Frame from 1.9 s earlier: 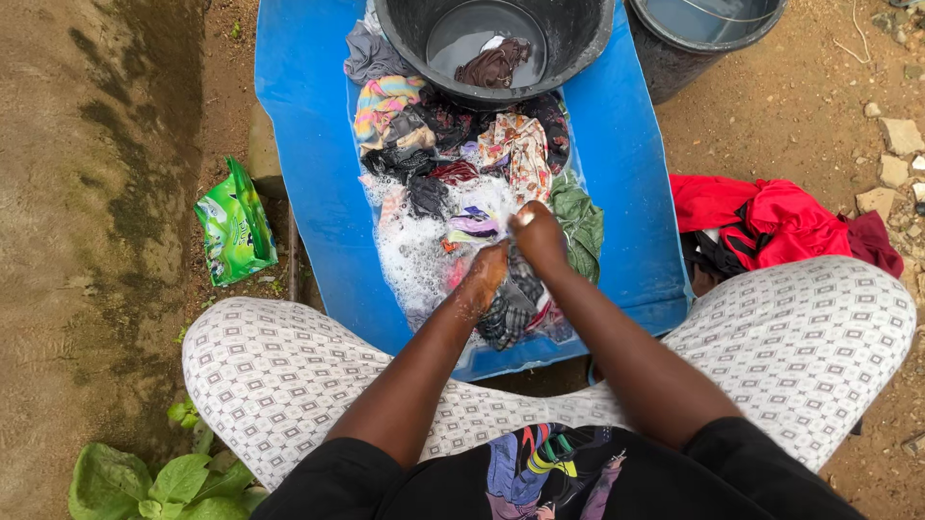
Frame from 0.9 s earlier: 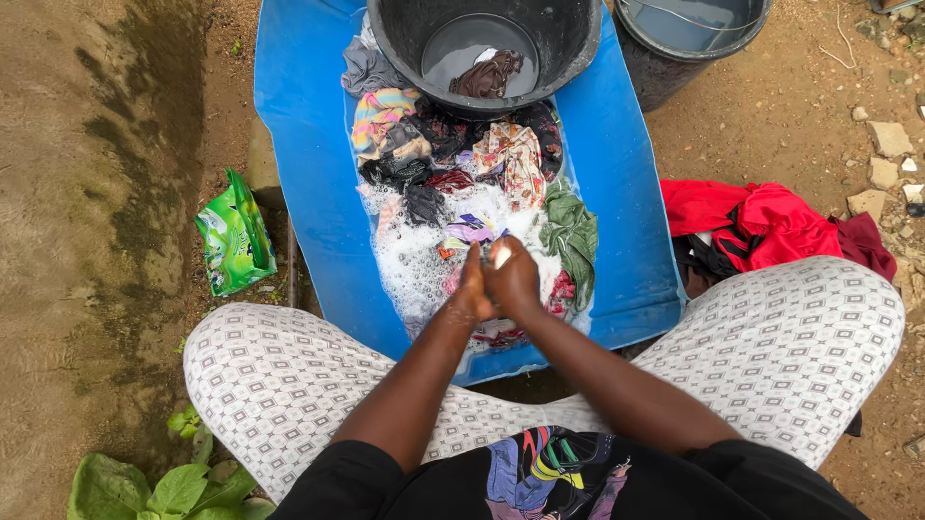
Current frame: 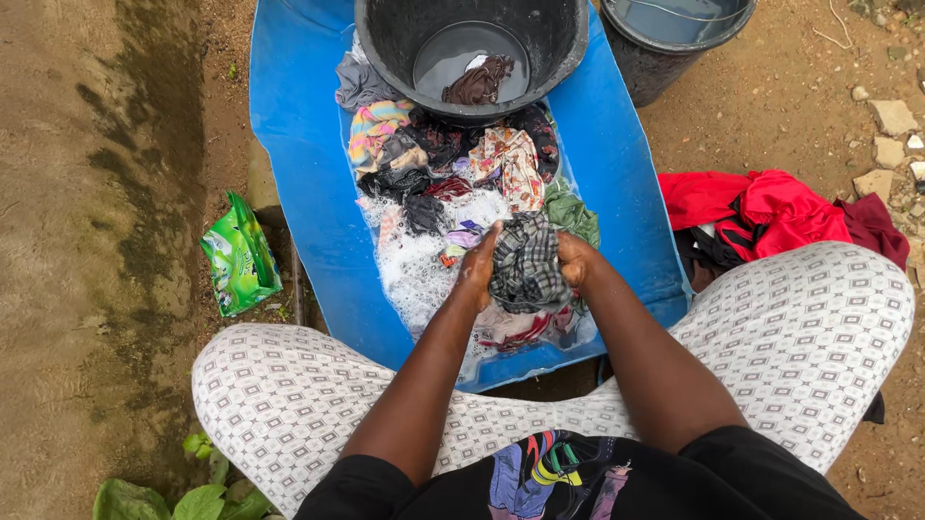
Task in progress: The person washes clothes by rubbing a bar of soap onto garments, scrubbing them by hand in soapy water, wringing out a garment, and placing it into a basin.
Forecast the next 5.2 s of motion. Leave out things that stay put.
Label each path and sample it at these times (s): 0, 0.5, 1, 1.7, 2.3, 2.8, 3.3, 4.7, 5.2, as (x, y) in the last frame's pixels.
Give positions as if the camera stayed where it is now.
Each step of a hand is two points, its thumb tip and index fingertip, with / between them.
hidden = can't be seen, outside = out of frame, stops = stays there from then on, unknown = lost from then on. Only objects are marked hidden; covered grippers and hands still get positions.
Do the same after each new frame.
grey plaid garment: (526, 263) (504, 280) (512, 267) (507, 238) (520, 246) (479, 289) (504, 332) (549, 287) (538, 274)
white bar of soap: (520, 228) (522, 229) (538, 202) (544, 189) stops
left hand: (486, 228)/(508, 236) (491, 245)/(510, 252) (490, 233)/(512, 236) (440, 226)/(423, 209) (484, 202)/(493, 208) (493, 228)/(486, 230) (508, 230)/(514, 243) (496, 220)/(496, 238) (527, 207)/(539, 225)
right hand: (529, 231)/(522, 237) (499, 238)/(511, 235) (521, 209)/(535, 198) (539, 214)/(547, 195) (546, 231)/(541, 201) (484, 274)/(476, 190) (485, 247)/(495, 255) (469, 261)/(475, 259) (536, 156)/(554, 187)

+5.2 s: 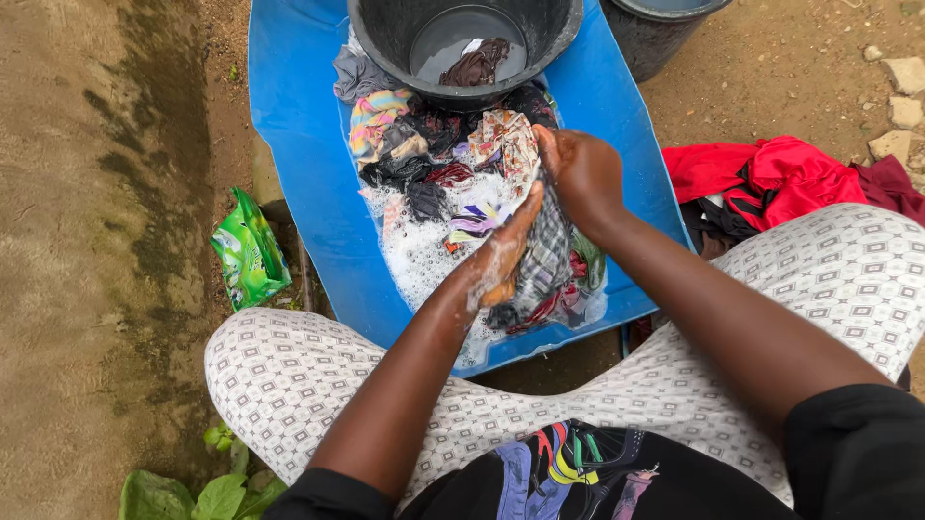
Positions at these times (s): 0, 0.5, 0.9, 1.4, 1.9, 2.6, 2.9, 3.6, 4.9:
grey plaid garment: (539, 260) (520, 220) (533, 219) (525, 274) (521, 257) (550, 196) (529, 277) (546, 250) (521, 275)
left hand: (526, 192)/(539, 211) (465, 159)/(459, 171) (488, 178)/(515, 182) (501, 184)/(515, 196) (502, 179)/(509, 200) (497, 161)/(523, 170) (496, 194)/(522, 202) (507, 184)/(533, 200) (498, 190)/(516, 197)
right hand: (532, 140)/(552, 172) (583, 206)/(584, 201) (459, 264)/(464, 243) (489, 211)/(502, 239) (506, 164)/(514, 181) (588, 90)/(565, 88) (479, 230)/(486, 234) (538, 166)/(547, 161) (502, 184)/(491, 201)

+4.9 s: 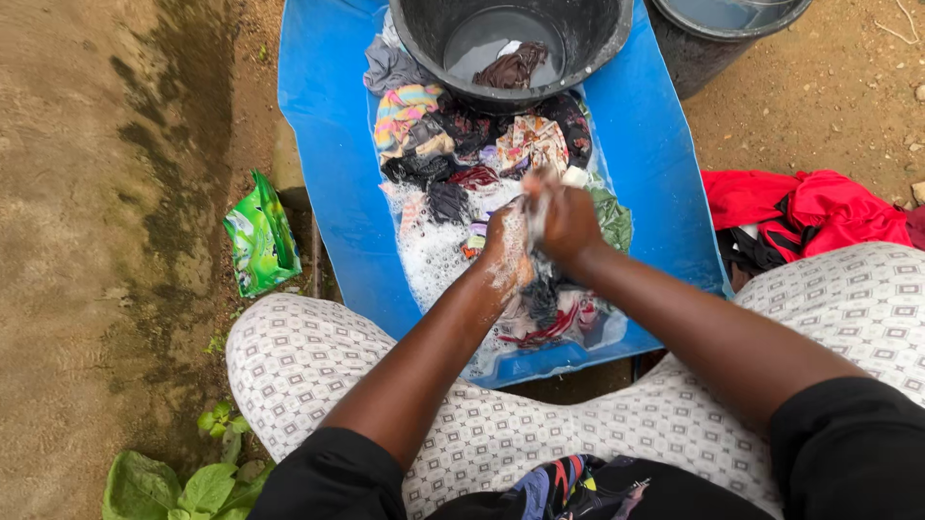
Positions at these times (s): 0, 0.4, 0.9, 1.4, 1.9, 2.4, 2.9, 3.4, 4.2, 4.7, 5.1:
grey plaid garment: (539, 286) (552, 271) (540, 265) (545, 270) (570, 231) (579, 260) (549, 277) (574, 255) (591, 225) (540, 256) (549, 245)
left hand: (522, 198)/(540, 206) (533, 192)/(548, 201) (511, 155)/(516, 169) (519, 179)/(546, 191) (549, 191)/(561, 190) (526, 194)/(541, 199) (533, 194)/(548, 199) (527, 183)/(545, 190) (547, 174)/(544, 187) (520, 184)/(534, 203) (528, 184)/(541, 206)
right hand: (531, 193)/(517, 210) (531, 185)/(537, 173) (543, 219)/(546, 215) (558, 170)/(564, 147) (621, 132)/(599, 137) (509, 249)/(507, 224) (533, 197)/(524, 172) (511, 242)/(502, 223) (640, 106)/(615, 111) (515, 251)/(515, 257) (561, 164)/(558, 151)

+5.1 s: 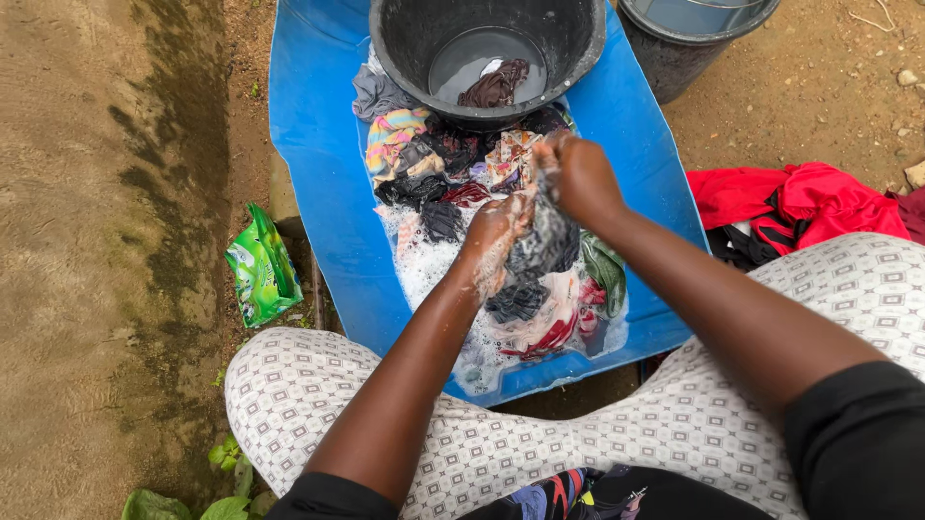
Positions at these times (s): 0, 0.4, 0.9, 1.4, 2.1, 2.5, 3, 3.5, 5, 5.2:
grey plaid garment: (535, 253) (529, 255) (535, 218) (556, 273) (568, 270) (557, 248) (520, 321) (542, 286) (563, 235) (535, 288)
left hand: (510, 194)/(524, 214) (507, 189)/(504, 191) (507, 204)/(518, 197) (546, 240)/(557, 235) (524, 230)/(532, 212) (514, 203)/(530, 198) (522, 220)/(535, 217) (532, 216)/(543, 219) (513, 210)/(525, 210) (523, 226)/(539, 232)
right hand: (539, 172)/(536, 159) (556, 221)/(548, 209) (483, 248)/(493, 229) (564, 191)/(570, 183) (577, 243)/(589, 234) (551, 169)/(569, 167) (506, 253)/(490, 242) (531, 202)/(523, 208) (483, 267)/(489, 239) (512, 221)/(516, 224)

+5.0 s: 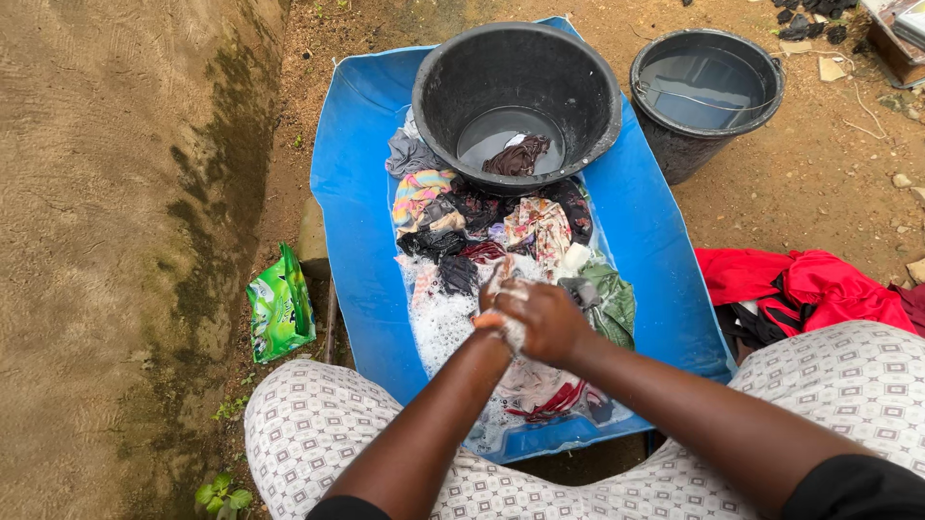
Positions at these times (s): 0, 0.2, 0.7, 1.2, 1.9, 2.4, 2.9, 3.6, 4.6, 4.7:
grey plaid garment: (567, 295) (539, 344) (563, 318) (525, 302) (545, 302) (584, 296) (515, 244) (556, 318) (546, 347) (575, 333)
left hand: (520, 268)/(531, 269) (529, 284)/(544, 290) (522, 272)/(535, 282) (523, 254)/(520, 255) (547, 268)/(546, 264) (579, 315)/(586, 302) (508, 217)/(519, 213) (538, 238)/(540, 254) (529, 263)/(549, 277) (526, 260)/(546, 274)
right hand: (490, 320)/(497, 294) (519, 278)/(522, 281) (508, 312)/(507, 297) (536, 258)/(523, 244) (523, 242)/(524, 259) (600, 163)/(592, 180) (587, 234)/(558, 244) (559, 216)/(574, 244) (520, 269)/(517, 257) (508, 285)/(506, 268)

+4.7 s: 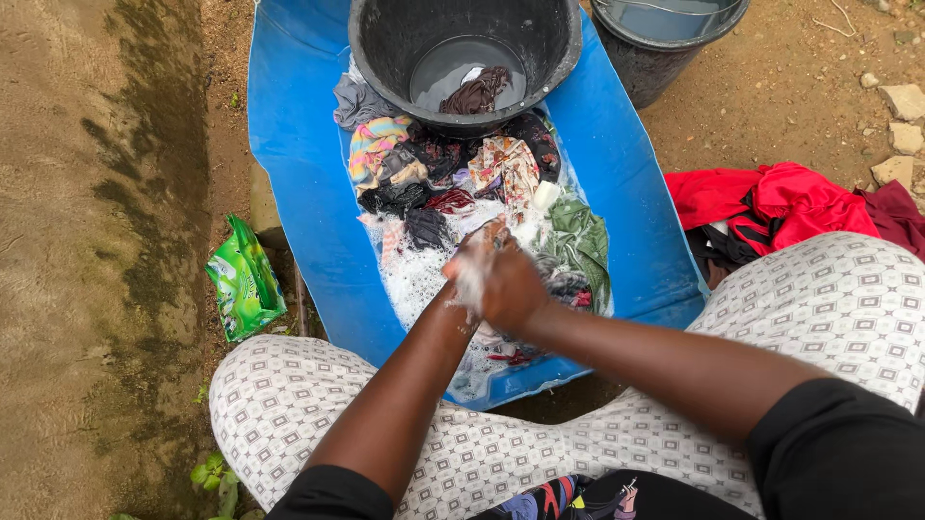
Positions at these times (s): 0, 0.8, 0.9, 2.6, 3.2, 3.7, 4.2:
grey plaid garment: (549, 286) (518, 234) (504, 294) (493, 312) (503, 308) (511, 278) (496, 287)
left hand: (493, 216)/(515, 228) (495, 200)/(486, 212) (488, 210)/(485, 210) (485, 208)/(502, 226) (494, 220)/(511, 230) (469, 199)/(482, 197) (494, 224)/(501, 220)
right hand: (472, 247)/(469, 229) (563, 120)/(569, 137) (487, 207)/(499, 176) (461, 247)/(469, 234) (486, 228)/(489, 223) (486, 219)/(490, 215) (457, 264)/(461, 258)

